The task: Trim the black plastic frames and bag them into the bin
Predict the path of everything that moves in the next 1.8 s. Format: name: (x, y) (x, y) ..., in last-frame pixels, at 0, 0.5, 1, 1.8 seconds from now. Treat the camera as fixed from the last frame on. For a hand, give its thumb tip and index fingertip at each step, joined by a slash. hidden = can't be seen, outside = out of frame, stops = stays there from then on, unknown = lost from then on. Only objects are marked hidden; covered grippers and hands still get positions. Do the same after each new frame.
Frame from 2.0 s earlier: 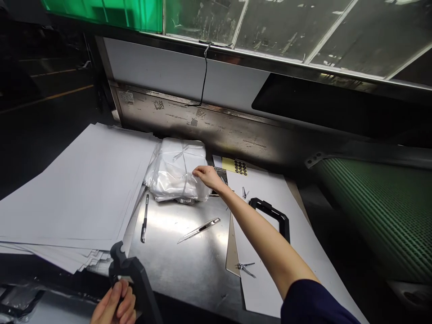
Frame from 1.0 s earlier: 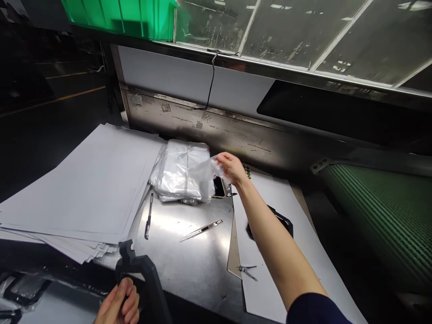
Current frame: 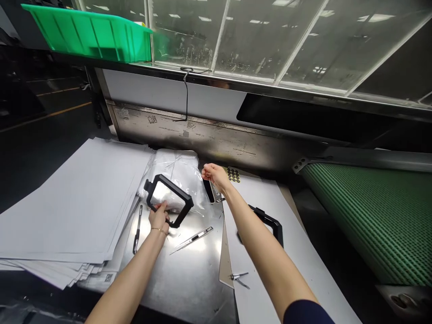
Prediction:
black plastic frame: (169, 201) (167, 202) (160, 213) outside
clear plastic bag: (194, 184) (210, 180) (267, 180) (229, 270)
left hand: (161, 201)/(163, 200) (158, 201)/(159, 200) (147, 211)/(148, 209) (193, 299)/(191, 276)
right hand: (196, 172)/(193, 173) (222, 156)/(218, 154) (297, 170)/(291, 172) (252, 260)/(254, 269)

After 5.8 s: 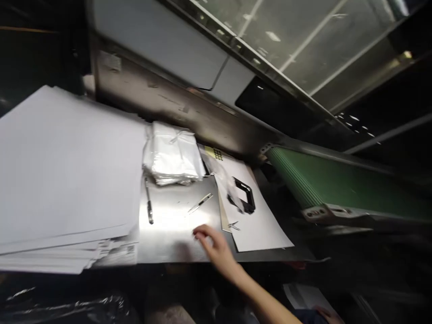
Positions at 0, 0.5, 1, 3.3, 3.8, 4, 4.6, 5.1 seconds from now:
black plastic frame: (242, 194) (242, 193) (244, 236) hidden hidden hidden (227, 270) (227, 266)
metal nail clipper: (234, 226) (234, 226) (234, 226) (278, 303) (276, 291) (274, 300) (274, 290) (267, 293)
right hand: (199, 235)/(195, 236) (248, 196)/(246, 195) (301, 240)/(284, 235) (312, 299)/(297, 296) (311, 286)/(296, 282) (309, 296)/(298, 296) (308, 283)/(293, 281) (299, 290)/(291, 294)

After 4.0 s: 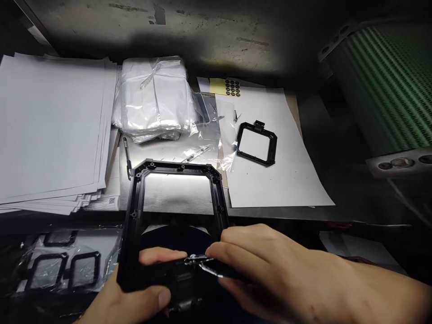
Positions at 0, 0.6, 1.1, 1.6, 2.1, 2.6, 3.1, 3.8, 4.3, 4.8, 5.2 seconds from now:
black plastic frame: hidden (175, 224) (174, 220) (179, 223) (196, 227) (193, 228) (191, 230) (194, 232) (193, 225) (200, 223) (160, 183)
metal nail clipper: (201, 263) (202, 255) (201, 254) (200, 259) (197, 233) (187, 230) (186, 232) (189, 223) (187, 223) (185, 277) (222, 192)
right hand: (224, 278)/(217, 271) (230, 265)/(212, 257) (220, 266)/(214, 266) (224, 264)/(212, 265) (219, 251)/(210, 235) (189, 242)/(210, 252) (192, 254)/(206, 261) (208, 239)/(211, 237) (196, 243)/(202, 244) (217, 276)/(202, 279) (232, 190)/(219, 186)

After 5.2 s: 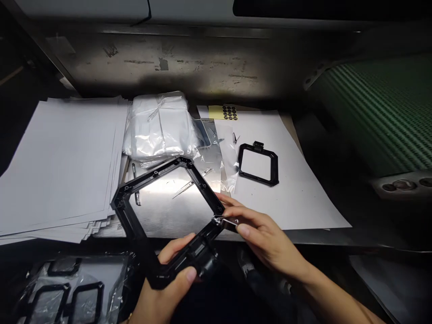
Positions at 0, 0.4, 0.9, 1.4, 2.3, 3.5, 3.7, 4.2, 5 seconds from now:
black plastic frame: (169, 221) (208, 231) (197, 234) (190, 241) (192, 245) (198, 246) (200, 246) (199, 247) (201, 250)
metal nail clipper: (226, 221) (222, 237) (194, 246) (185, 249) (190, 252) (201, 229) (200, 243) (198, 244) (196, 252)
left hand: (192, 264)/(194, 238) (167, 201)/(200, 223) (164, 253)/(164, 278) (166, 260)/(172, 248) (169, 260)/(177, 245) (169, 253)/(173, 277) (169, 253)/(175, 274) (170, 254)/(179, 263) (173, 252)/(186, 250)
right hand: (234, 222)/(223, 217) (249, 233)/(232, 234) (210, 270)/(209, 252) (190, 265)/(198, 268) (198, 270)/(198, 283) (211, 253)/(206, 256) (210, 259)/(214, 260) (206, 257)/(206, 268) (199, 271)/(201, 283)

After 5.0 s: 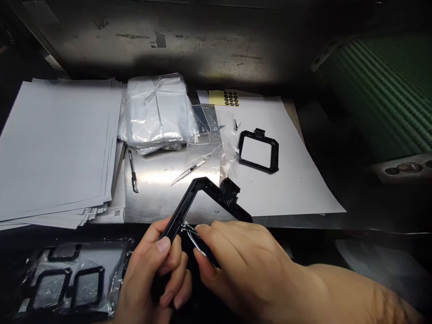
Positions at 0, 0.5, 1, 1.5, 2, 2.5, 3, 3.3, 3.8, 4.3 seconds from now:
black plastic frame: (200, 230) (177, 230) (179, 217) (156, 221) stops
metal nail clipper: (194, 235) (252, 180) stops
silver utility knife: (191, 169) (191, 169) (191, 169) (183, 168) (167, 185) (188, 183) (190, 186) (196, 186) (194, 190) (188, 192)
left hand: (170, 233)/(185, 231) (172, 204)/(173, 207) (135, 208)/(127, 197) (136, 224)/(144, 226) (140, 227)/(147, 230) (140, 226)/(148, 230) (140, 229)/(146, 239) (141, 229)/(145, 241) (142, 229)/(145, 238) (142, 229)/(142, 245)
right hand: (198, 251)/(200, 262) (258, 182)/(255, 179) (203, 195)/(197, 201) (190, 175)/(183, 174) (174, 190)/(176, 192) (189, 188)/(181, 191) (185, 193)/(180, 194) (191, 191)/(186, 192) (191, 196)/(189, 199) (180, 195)/(188, 200)

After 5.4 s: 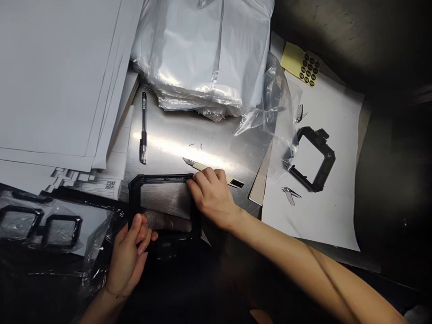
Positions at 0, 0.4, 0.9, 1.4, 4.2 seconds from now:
black plastic frame: (165, 209) (165, 210) (166, 211) (168, 285) outside
clear plastic bag: (270, 112) (270, 112) (270, 112) (270, 112) (60, 252)
right hand: (192, 183)/(191, 187) (190, 183)/(190, 190) (209, 277)/(211, 279) (239, 318)/(228, 302) outside

